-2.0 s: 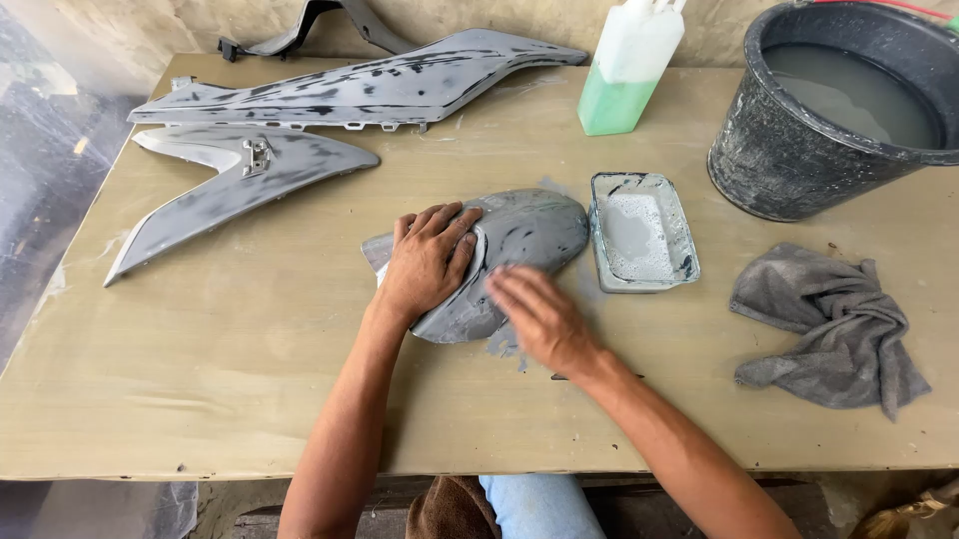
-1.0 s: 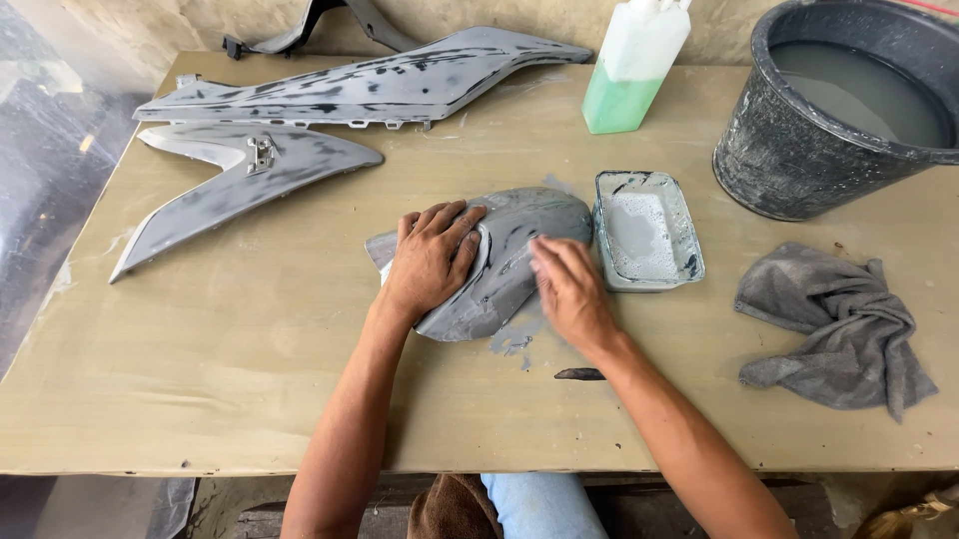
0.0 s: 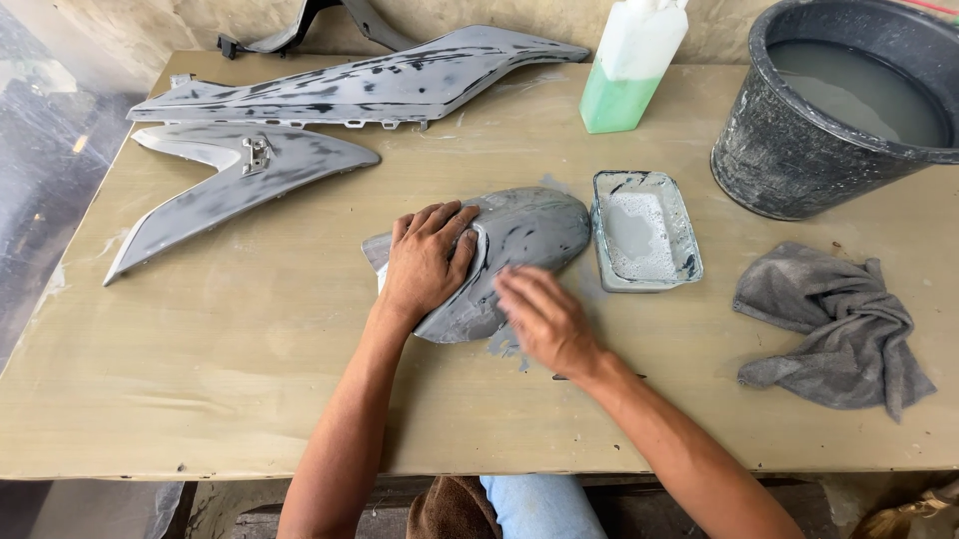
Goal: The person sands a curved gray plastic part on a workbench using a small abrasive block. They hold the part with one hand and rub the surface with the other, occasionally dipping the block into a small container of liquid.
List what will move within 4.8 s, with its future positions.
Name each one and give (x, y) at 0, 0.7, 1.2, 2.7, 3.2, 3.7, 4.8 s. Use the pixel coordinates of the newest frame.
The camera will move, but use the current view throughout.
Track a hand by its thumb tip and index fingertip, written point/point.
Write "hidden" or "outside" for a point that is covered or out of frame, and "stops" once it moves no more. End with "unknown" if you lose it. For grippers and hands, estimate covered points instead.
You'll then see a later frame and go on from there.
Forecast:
small abrasive block: (535, 252) (540, 250) (526, 263) (518, 259) (497, 266) (505, 262) hidden
left hand: (471, 235)/(478, 210) (479, 250)/(481, 208) (491, 320)/(475, 209) (483, 310)/(464, 214) (469, 329)/(459, 221) (448, 333)/(465, 227) (467, 322)/(469, 231)
right hand: (507, 300)/(491, 285) (544, 268)/(536, 247) (524, 287)/(514, 264) (525, 278)/(509, 263) (503, 288)/(483, 272) (516, 284)/(496, 269) (519, 281)/(498, 263)

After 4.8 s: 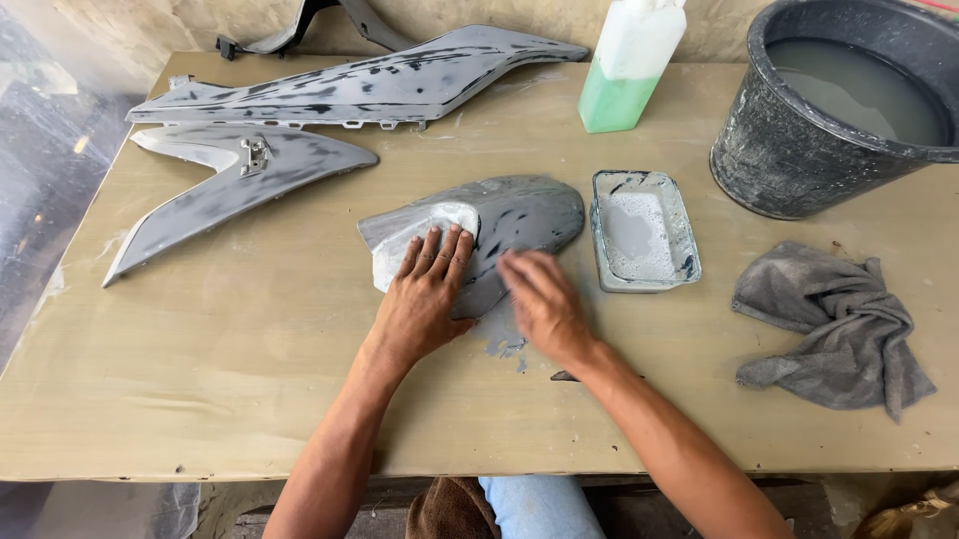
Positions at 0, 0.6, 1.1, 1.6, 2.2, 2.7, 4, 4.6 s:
right hand: (517, 282)/(495, 264) (533, 270)/(519, 245) (546, 259)/(535, 234) (512, 278)/(500, 258) (539, 259)/(524, 240) (537, 261)/(526, 239) (516, 281)/(493, 265) (544, 261)/(529, 237)

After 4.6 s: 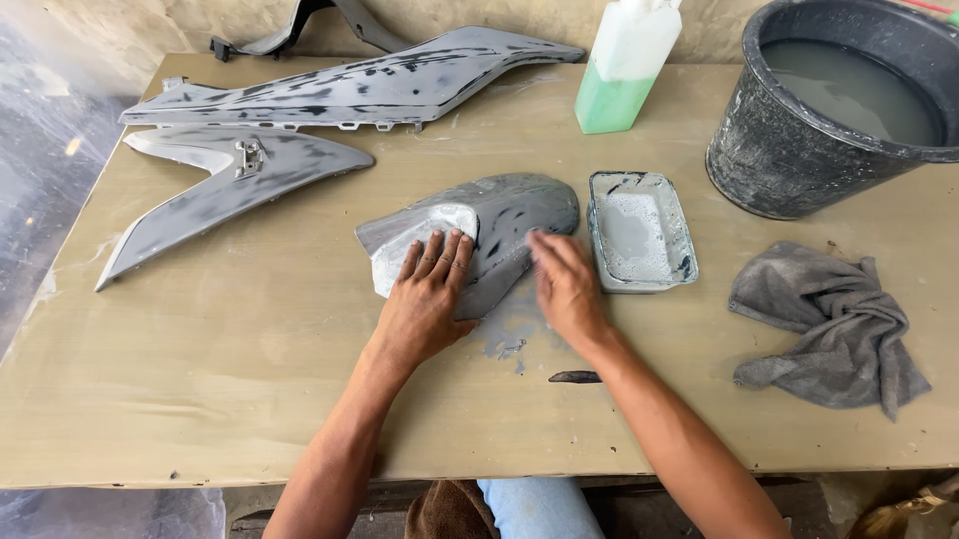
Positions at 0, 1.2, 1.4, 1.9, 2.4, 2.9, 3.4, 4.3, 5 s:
small abrasive block: (535, 240) (530, 244) (522, 250) (499, 263) (534, 242) (528, 246) (499, 266) hidden (500, 265)
right hand: (543, 261)/(528, 237) (538, 269)/(523, 246) (520, 281)/(497, 263) (509, 279)/(493, 264) (542, 260)/(528, 241) (535, 269)/(520, 246) (508, 285)/(486, 269) (533, 274)/(509, 249) (520, 286)/(494, 271)

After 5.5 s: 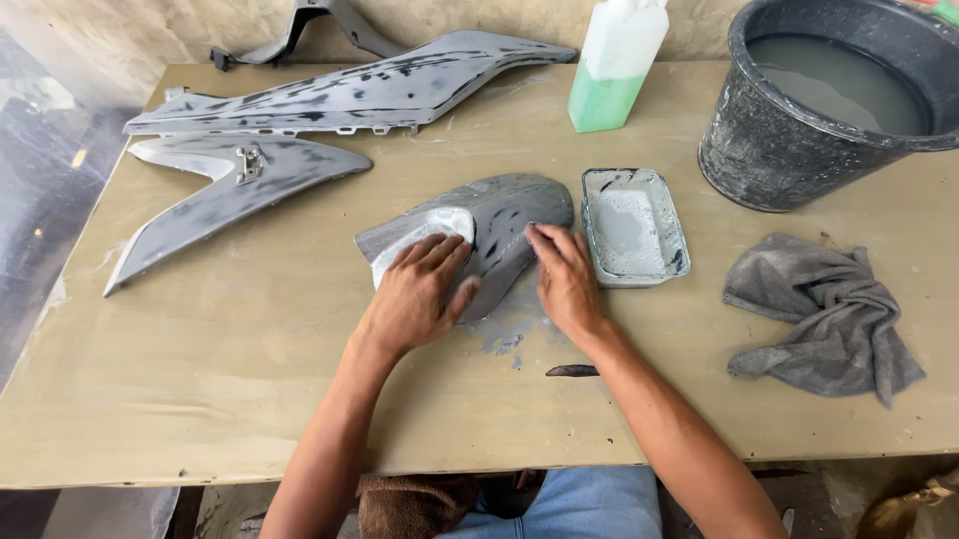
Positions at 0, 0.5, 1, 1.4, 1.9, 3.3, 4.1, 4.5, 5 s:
curved gray plastic part with white patch: (469, 244) (474, 245) (469, 257) (469, 257) (466, 264) stops
small abrasive block: (532, 231) (505, 253) (531, 239) (531, 241) (493, 272) hidden hidden hidden (488, 283)
left hand: (474, 283)/(468, 245) (474, 228)/(481, 201) (473, 234)/(478, 211) (471, 235)/(477, 214) stops
right hand: (546, 257)/(527, 229) (522, 278)/(498, 252) (546, 262)/(526, 239) (548, 264)/(527, 240) (506, 293)/(485, 277) (521, 279)/(500, 265) (519, 285)/(495, 273) (522, 283)/(497, 271) (507, 298)/(481, 289)

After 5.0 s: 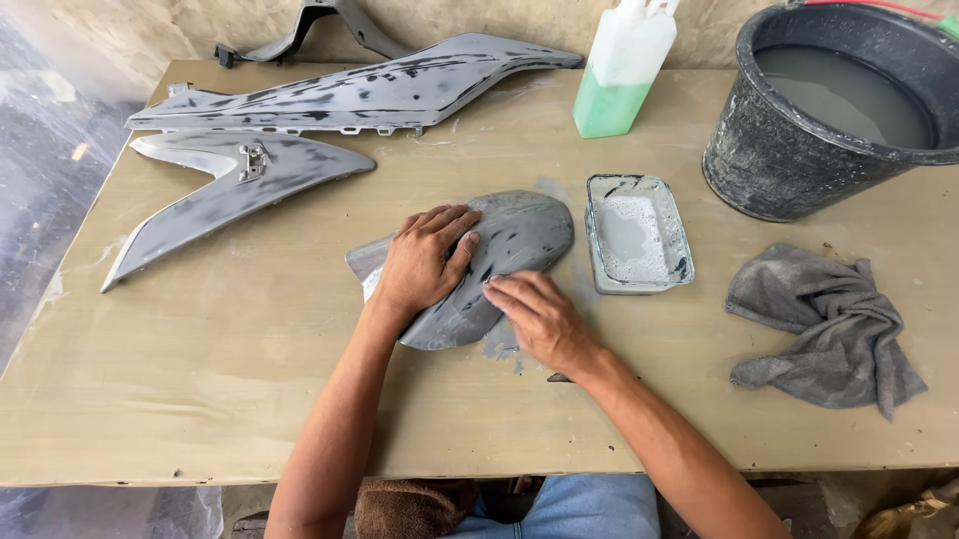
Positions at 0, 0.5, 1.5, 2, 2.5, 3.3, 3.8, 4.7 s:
small abrasive block: (493, 284) (518, 260) (499, 276) (498, 262) (523, 236) hidden hidden hidden
right hand: (512, 300)/(485, 290) (534, 277)/(510, 260) (517, 291)/(490, 278) (496, 306)/(487, 263) (505, 284)/(516, 238) (486, 297)/(499, 242) (482, 337)/(480, 281) (510, 287)/(500, 252)

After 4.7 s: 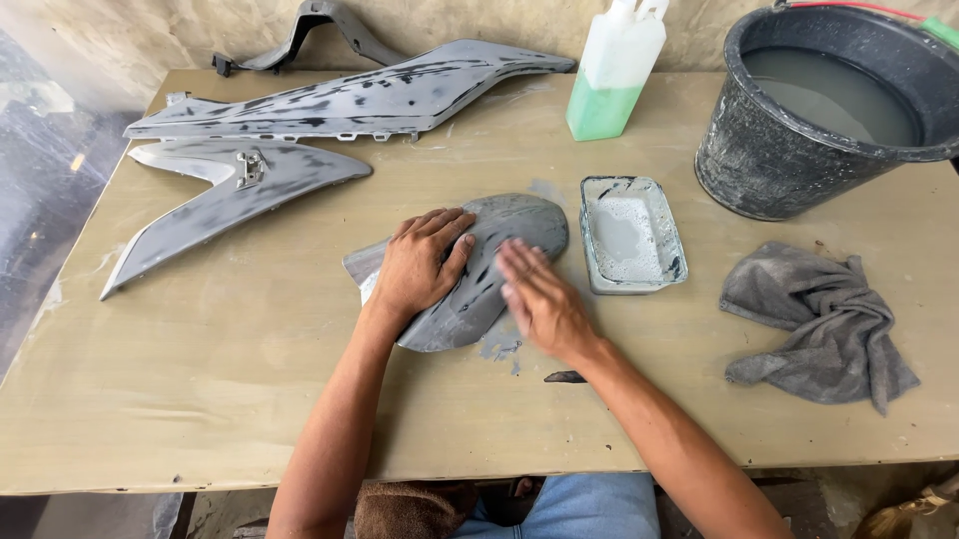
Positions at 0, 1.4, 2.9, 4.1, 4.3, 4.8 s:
small abrasive block: hidden hidden (526, 251) (532, 251) (498, 278) (522, 258)
right hand: (507, 287)/(497, 253) (501, 299)/(485, 268) (543, 275)/(520, 250) (537, 269)/(525, 254) (503, 296)/(489, 284) (531, 275)/(517, 256)

